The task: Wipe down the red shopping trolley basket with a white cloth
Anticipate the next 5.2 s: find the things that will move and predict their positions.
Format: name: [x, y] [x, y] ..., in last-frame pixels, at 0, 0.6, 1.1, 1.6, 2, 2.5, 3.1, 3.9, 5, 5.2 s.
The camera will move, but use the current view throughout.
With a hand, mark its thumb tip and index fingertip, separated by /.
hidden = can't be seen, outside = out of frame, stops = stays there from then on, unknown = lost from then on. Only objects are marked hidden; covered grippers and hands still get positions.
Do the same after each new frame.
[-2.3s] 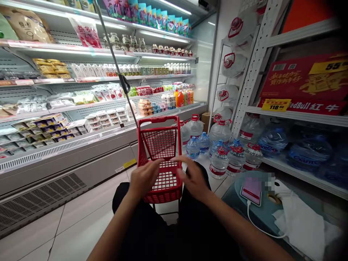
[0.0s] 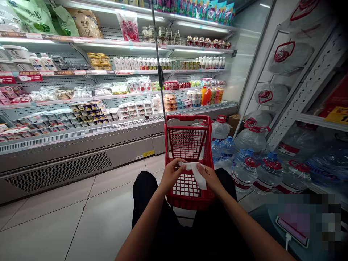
small red shopping trolley: [188, 159] [188, 159] [188, 159] [188, 159] [188, 159] [188, 159] [188, 159] [187, 160] [179, 141] [180, 140]
white cloth: [197, 173] [188, 178] [198, 171] [194, 178] [195, 183] [198, 177] [195, 179] [206, 170] [185, 162] [188, 152]
left hand: [187, 165]/[187, 164] [186, 161]/[183, 163] [180, 160]/[184, 165] [187, 169]/[193, 164] [186, 170]/[197, 169] [184, 178]/[189, 182] [185, 171]/[188, 177] [194, 186]/[193, 178] [171, 153]/[172, 154] [173, 152]/[175, 153]
right hand: [197, 165]/[194, 173] [191, 167]/[192, 171] [204, 156]/[203, 160] [208, 158]/[200, 153] [204, 165]/[197, 168] [212, 160]/[202, 158] [212, 162]/[205, 166] [217, 185]/[209, 176] [186, 170]/[178, 164] [191, 155]/[183, 154]

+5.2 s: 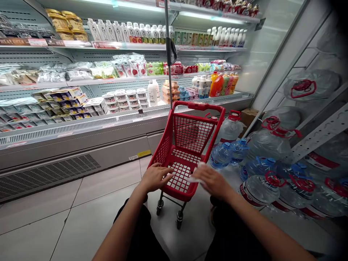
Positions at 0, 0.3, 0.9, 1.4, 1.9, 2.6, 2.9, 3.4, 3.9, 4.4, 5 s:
small red shopping trolley: [184, 154] [186, 152] [191, 148] [195, 149] [196, 153] [195, 156] [194, 155] [194, 155] [195, 155] [191, 156] [186, 155]
white cloth: [196, 175] [196, 166] [209, 146] [198, 162] [212, 158] [194, 169] [222, 151] [216, 155] [214, 152] [199, 164] [189, 180]
left hand: [173, 175]/[175, 172] [164, 158]/[168, 151] [182, 167]/[175, 149] [186, 164]/[177, 151] [182, 168]/[175, 155] [182, 171]/[175, 157] [183, 172]/[176, 157] unknown
right hand: [200, 182]/[189, 179] [195, 174]/[186, 166] [212, 156]/[204, 145] [198, 172]/[188, 160] [209, 167]/[202, 154] [198, 182]/[191, 170] [221, 162]/[216, 148] [217, 166]/[210, 153] [214, 164]/[209, 151] [203, 176]/[195, 163] [193, 196]/[183, 183]

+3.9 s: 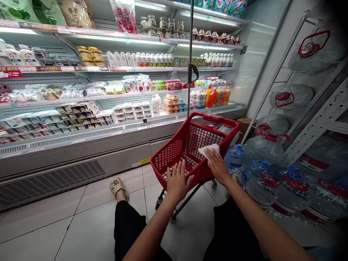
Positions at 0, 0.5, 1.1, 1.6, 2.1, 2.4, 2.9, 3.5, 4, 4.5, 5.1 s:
small red shopping trolley: [192, 153] [189, 154] [185, 153] [182, 150] [183, 150] [182, 150] [181, 149] [180, 149] [177, 152] [179, 157] [182, 159]
white cloth: [209, 151] [197, 161] [188, 174] [191, 172] [202, 168] [197, 173] [195, 175] [198, 173] [210, 167] [215, 172] [202, 164]
left hand: [191, 175]/[185, 160] [185, 197]/[184, 164] [184, 191]/[183, 162] [184, 182]/[180, 162] [180, 177]/[185, 166] [182, 179]/[186, 163] [183, 176]/[188, 162] [190, 178]/[191, 160] [187, 172]/[184, 155] [180, 166]/[178, 153] [182, 168]/[183, 154]
right hand: [209, 161]/[205, 150] [201, 171]/[193, 160] [192, 188]/[183, 176] [192, 188]/[186, 173] [200, 182]/[198, 168] [200, 185]/[194, 171] [190, 189]/[185, 173] [195, 185]/[191, 170] [210, 178]/[206, 164] [213, 181]/[213, 166] [200, 178]/[198, 164]

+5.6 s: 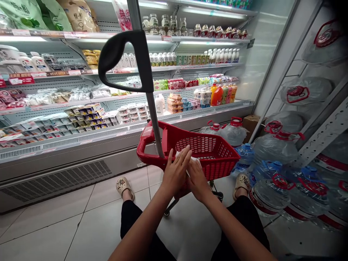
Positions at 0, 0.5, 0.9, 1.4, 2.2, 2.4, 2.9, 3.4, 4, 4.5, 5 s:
small red shopping trolley: [190, 155] [191, 153] [189, 158] [187, 157] [185, 154] [186, 152] [185, 154] [182, 154] [181, 155] [183, 152] [188, 152]
white cloth: [192, 161] [182, 157] [212, 163] [193, 165] [213, 167] [215, 171] [203, 184] [210, 173] [196, 181] [185, 172] [192, 159]
left hand: [184, 167]/[191, 151] [193, 173]/[188, 147] [182, 165]/[179, 150] [179, 163]/[177, 148] [185, 163]/[184, 149] [188, 162]/[182, 149] [190, 166]/[181, 154] [187, 170]/[179, 156] [184, 177]/[180, 159] [184, 176]/[178, 159] [189, 176]/[182, 162]
right hand: [189, 173]/[184, 158] [170, 169]/[166, 155] [213, 170]/[207, 156] [195, 172]/[186, 158] [214, 173]/[205, 159] [219, 179]/[212, 162] [208, 198]/[198, 181] [213, 187]/[206, 173] [201, 193]/[191, 181] [191, 190]/[178, 180] [199, 175]/[191, 162]

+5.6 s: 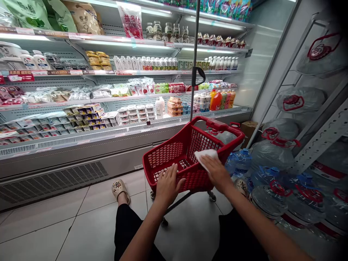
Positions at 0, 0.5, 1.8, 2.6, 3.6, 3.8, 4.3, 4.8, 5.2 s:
small red shopping trolley: [189, 158] [189, 161] [185, 161] [181, 160] [182, 158] [181, 158] [187, 158] [188, 157] [185, 154]
white cloth: [206, 157] [233, 147] [235, 150] [218, 149] [217, 152] [218, 149] [220, 145] [201, 156] [190, 175]
left hand: [183, 178]/[178, 165] [180, 172]/[174, 159] [191, 176]/[189, 159] [199, 180]/[197, 162] [178, 164]/[176, 153] [188, 168]/[182, 154] [178, 176]/[176, 161] [175, 188]/[176, 170] [187, 188]/[182, 167]
right hand: [210, 169]/[199, 156] [233, 159]/[226, 145] [239, 161]/[226, 151] [230, 158]/[217, 151] [220, 170]/[212, 154] [212, 164]/[208, 149] [220, 155]/[214, 144] [199, 166]/[193, 155] [187, 191]/[179, 178]

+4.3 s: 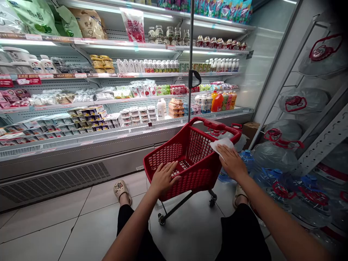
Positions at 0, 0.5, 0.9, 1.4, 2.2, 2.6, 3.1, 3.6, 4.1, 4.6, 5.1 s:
white cloth: [222, 146] [202, 157] [192, 176] [204, 168] [214, 175] [214, 184] [217, 179] [209, 168] [175, 157] [160, 149] [159, 150]
left hand: [180, 176]/[178, 162] [177, 189]/[178, 171] [189, 189]/[183, 168] [183, 180]/[180, 167] [194, 185]/[197, 171] [182, 175]/[190, 163] [191, 179]/[197, 163] [203, 177]/[215, 167] [173, 162]/[175, 150] [160, 155]/[163, 146] [163, 158]/[166, 148]
right hand: [221, 157]/[216, 145] [201, 167]/[195, 156] [189, 192]/[181, 179] [205, 183]/[200, 170] [209, 186]/[206, 171] [209, 192]/[204, 178] [202, 184]/[203, 169] [211, 183]/[203, 174] [217, 176]/[217, 177] [212, 181]/[212, 178] [212, 181]/[213, 178]

